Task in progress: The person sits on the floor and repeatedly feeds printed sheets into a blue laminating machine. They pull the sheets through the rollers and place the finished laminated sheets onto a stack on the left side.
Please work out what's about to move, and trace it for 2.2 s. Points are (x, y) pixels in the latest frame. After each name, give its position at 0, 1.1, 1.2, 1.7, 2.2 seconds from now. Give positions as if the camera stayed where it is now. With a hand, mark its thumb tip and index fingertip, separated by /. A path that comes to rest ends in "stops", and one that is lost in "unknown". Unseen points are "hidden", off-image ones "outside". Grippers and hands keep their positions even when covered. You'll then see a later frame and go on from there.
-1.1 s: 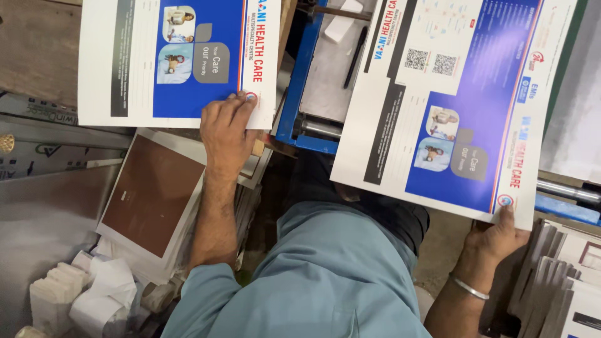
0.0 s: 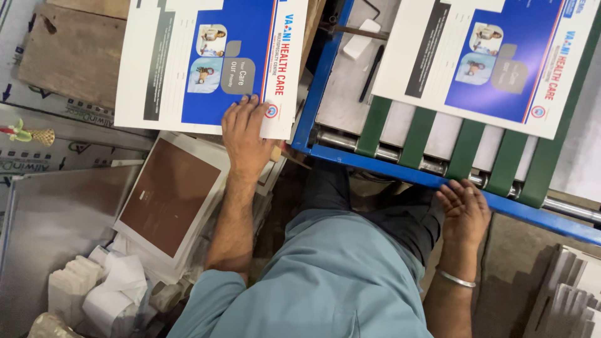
blue and white printed health care sheet: (211, 56) (347, 66) (390, 75) (476, 101) (485, 66)
left hand: (277, 125)/(266, 103) (341, 165)/(332, 127) (308, 144)/(291, 110) (279, 125)/(279, 102) (279, 124)/(277, 110)
right hand: (471, 190)/(465, 182) (434, 143)/(436, 131) (475, 147)/(483, 138) (511, 201)/(525, 189) (518, 142)/(515, 136)

